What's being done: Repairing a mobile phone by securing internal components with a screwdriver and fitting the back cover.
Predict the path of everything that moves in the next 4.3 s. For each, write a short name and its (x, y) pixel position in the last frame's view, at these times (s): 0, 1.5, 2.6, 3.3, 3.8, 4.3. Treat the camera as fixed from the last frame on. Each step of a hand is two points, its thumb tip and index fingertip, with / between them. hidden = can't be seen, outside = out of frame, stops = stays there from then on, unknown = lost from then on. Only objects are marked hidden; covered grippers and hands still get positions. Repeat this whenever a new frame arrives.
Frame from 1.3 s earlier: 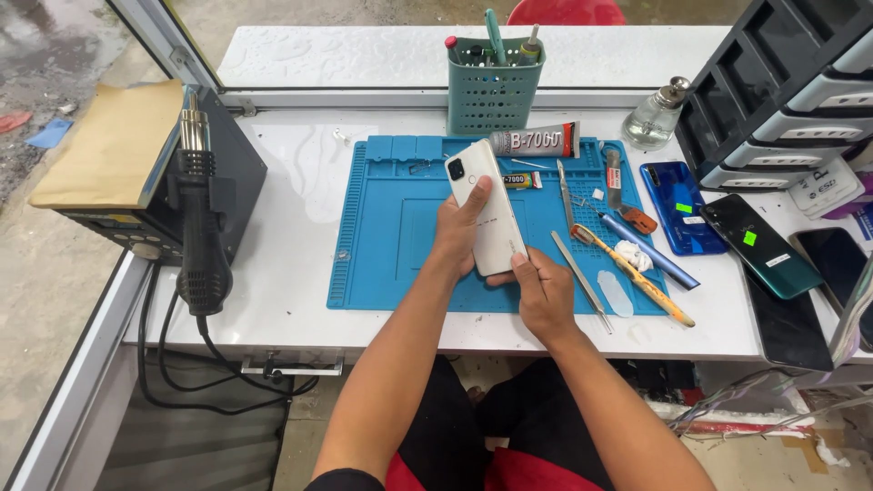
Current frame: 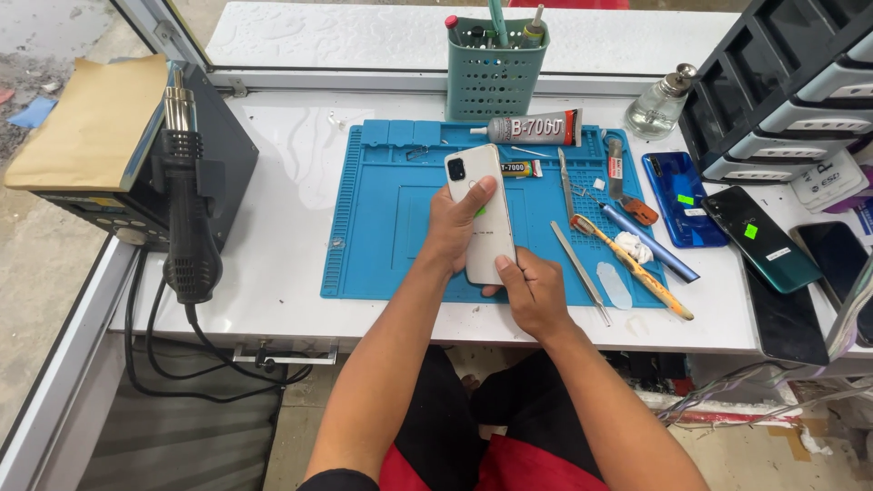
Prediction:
white smartphone with green sticker: (482, 214) (466, 192) (471, 195) (479, 201) stops
left hand: (497, 177)/(487, 190) (484, 176)/(477, 190) (490, 190)/(475, 179) (504, 197)/(489, 186) (505, 197)/(492, 186) (503, 184)/(489, 192)
right hand: (502, 256)/(491, 282) (622, 253)/(619, 250) outside outside outside (862, 216)/(855, 200)

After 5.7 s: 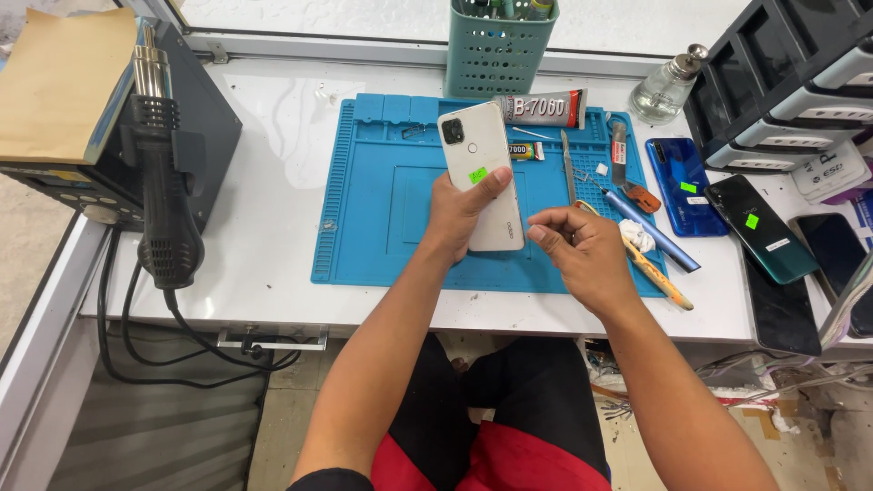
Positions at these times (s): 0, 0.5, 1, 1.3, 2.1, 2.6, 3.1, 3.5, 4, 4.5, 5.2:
right hand: (531, 226)/(529, 220) (530, 224)/(528, 228) (528, 227)/(524, 228) (527, 228)/(523, 230) (525, 230)/(521, 228) (526, 228)/(522, 224) (530, 221)/(527, 221) (525, 223)/(523, 223) (525, 224)/(522, 224) (525, 228)/(524, 217) (502, 242)/(510, 225)

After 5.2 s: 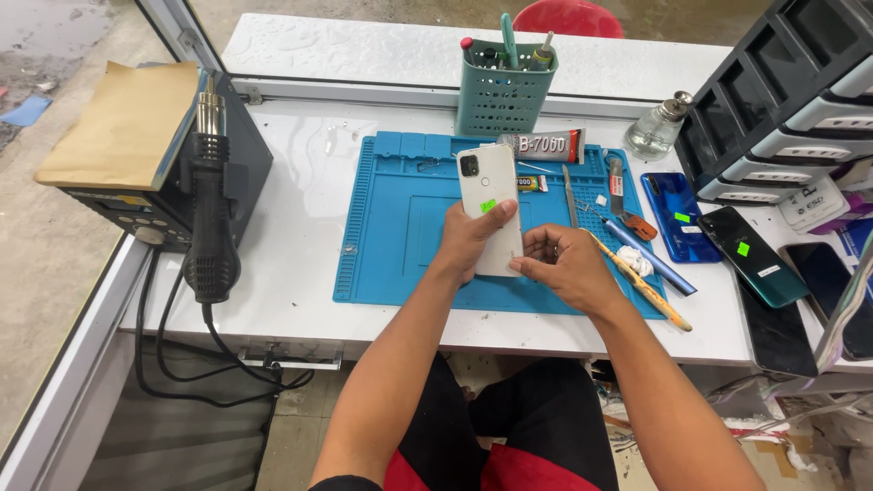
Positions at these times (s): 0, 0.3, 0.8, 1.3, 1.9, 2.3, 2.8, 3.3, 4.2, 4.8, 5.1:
white smartphone with green sticker: (491, 210) (493, 216) (500, 222) (487, 213) (488, 224) (482, 231) (481, 241) (497, 242) (507, 216) (524, 262) (511, 270)
left hand: (518, 198)/(502, 205) (514, 208)/(504, 212) (519, 217)/(510, 222) (507, 202)/(498, 207) (498, 192)/(489, 195) (483, 197)/(476, 195) (478, 200)/(469, 205) (486, 188)/(492, 201) (459, 182)/(461, 192) (492, 282)/(491, 265) (549, 264)/(541, 246)
right hand: (511, 266)/(518, 250) (503, 268)/(512, 262) (504, 252)/(506, 266) (502, 252)/(512, 257) (509, 267)/(500, 279) (507, 272)/(500, 282) (490, 281)/(495, 279) (500, 280)/(502, 256) (525, 263)/(522, 268) (576, 266)/(561, 263) (559, 269)/(543, 270)

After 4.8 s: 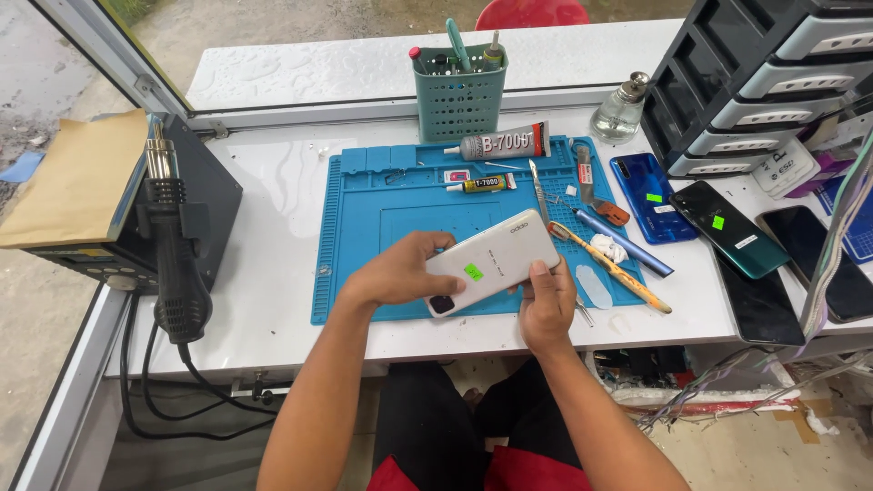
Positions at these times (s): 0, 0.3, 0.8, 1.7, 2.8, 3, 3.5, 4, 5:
white smartphone with green sticker: (490, 263) (479, 272) (485, 261) (470, 252) (468, 254) (470, 253) (468, 256) (471, 251) (477, 250)
left hand: (459, 288)/(458, 271) (513, 263)/(506, 245) (512, 220)/(504, 222) (473, 201)/(472, 213) (472, 204)/(469, 214) (474, 203)/(471, 212) (474, 203)/(472, 215) (480, 200)/(475, 210) (488, 211)/(479, 205)
right hand: (542, 261)/(528, 260) (528, 266)/(513, 269) (552, 261)/(523, 253) outside outside/(849, 127) (835, 156)/(854, 156) (839, 180)/(854, 184) unknown

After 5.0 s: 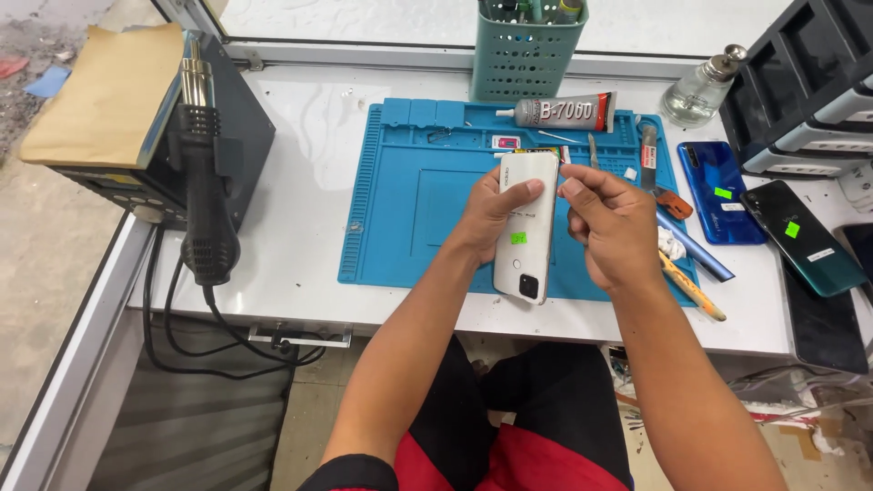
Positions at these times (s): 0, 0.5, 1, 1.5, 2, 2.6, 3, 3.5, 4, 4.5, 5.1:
white smartphone with green sticker: (525, 226) (525, 225) (528, 229) (529, 229) (531, 230) (532, 232) (531, 231) (531, 232) (531, 238) (527, 242) (513, 250)
left hand: (545, 185)/(533, 177) (549, 181)/(536, 178) (556, 179)/(540, 178) (560, 181)/(541, 180) (565, 182)/(541, 181) (566, 181)/(543, 180) (567, 183)/(542, 180) (566, 185)/(540, 181) (569, 193)/(543, 188) (562, 191)/(544, 188) (545, 199)/(542, 207)
right hand: (569, 183)/(565, 168) (571, 177)/(567, 176) (577, 178)/(573, 179) (577, 181)/(572, 180) (575, 182)/(572, 180) (572, 185)/(572, 183) (570, 182)/(570, 179) (567, 183)/(570, 181) (570, 188)/(574, 173) (562, 186)/(571, 180) (546, 201)/(547, 176)

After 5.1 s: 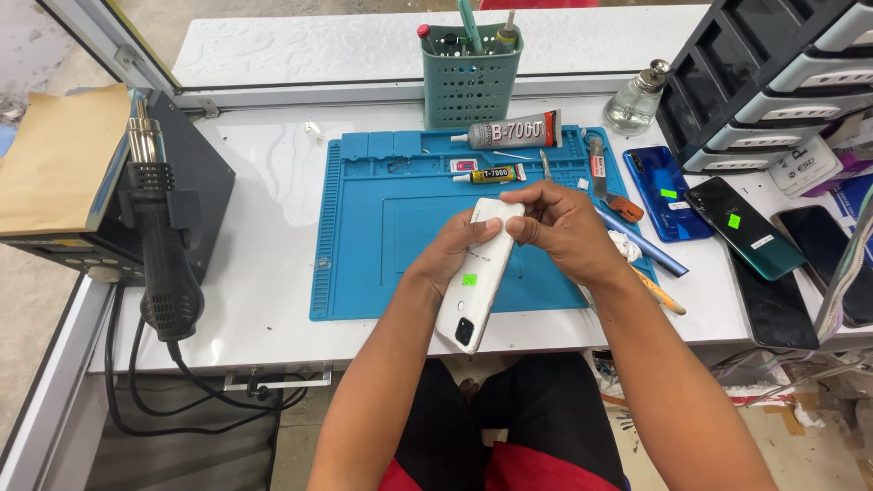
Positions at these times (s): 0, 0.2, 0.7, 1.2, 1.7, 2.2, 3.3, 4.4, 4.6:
white smartphone with green sticker: (479, 273) (474, 274) (477, 252) (480, 225) (482, 205) (459, 199) stops
left hand: (503, 221)/(502, 227) (500, 221)/(501, 229) (491, 199)/(491, 213) (486, 193)/(488, 199) (508, 218)/(502, 211) (473, 206)/(473, 214) (464, 202)/(459, 207) (459, 206)/(455, 222) (459, 207)/(454, 221)
right hand: (503, 223)/(503, 198) (506, 210)/(501, 200) (522, 198)/(504, 186) (501, 262)/(485, 253) (503, 263)/(494, 242) (484, 269)/(479, 253) (726, 259)/(726, 249) (857, 154)/(851, 154) (860, 162)/(854, 148)

